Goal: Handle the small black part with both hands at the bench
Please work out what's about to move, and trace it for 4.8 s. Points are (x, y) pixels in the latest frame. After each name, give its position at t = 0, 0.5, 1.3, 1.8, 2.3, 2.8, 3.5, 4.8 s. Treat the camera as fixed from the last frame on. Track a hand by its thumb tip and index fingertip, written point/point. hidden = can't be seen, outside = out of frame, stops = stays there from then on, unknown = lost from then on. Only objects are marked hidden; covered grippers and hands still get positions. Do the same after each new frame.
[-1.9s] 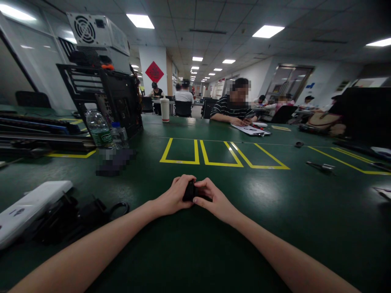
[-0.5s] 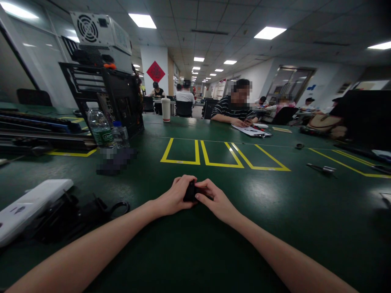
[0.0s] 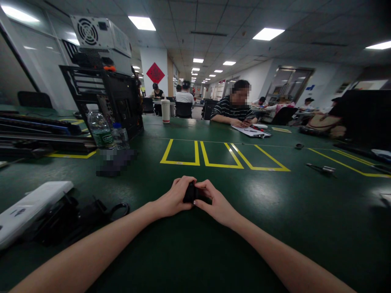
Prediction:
right hand: (197, 201)/(195, 189) (196, 200)/(195, 188) (198, 199)/(195, 190) (197, 201)/(195, 189) (197, 201)/(196, 189) (197, 199)/(195, 187) (197, 201)/(196, 189) (197, 193)/(194, 188)

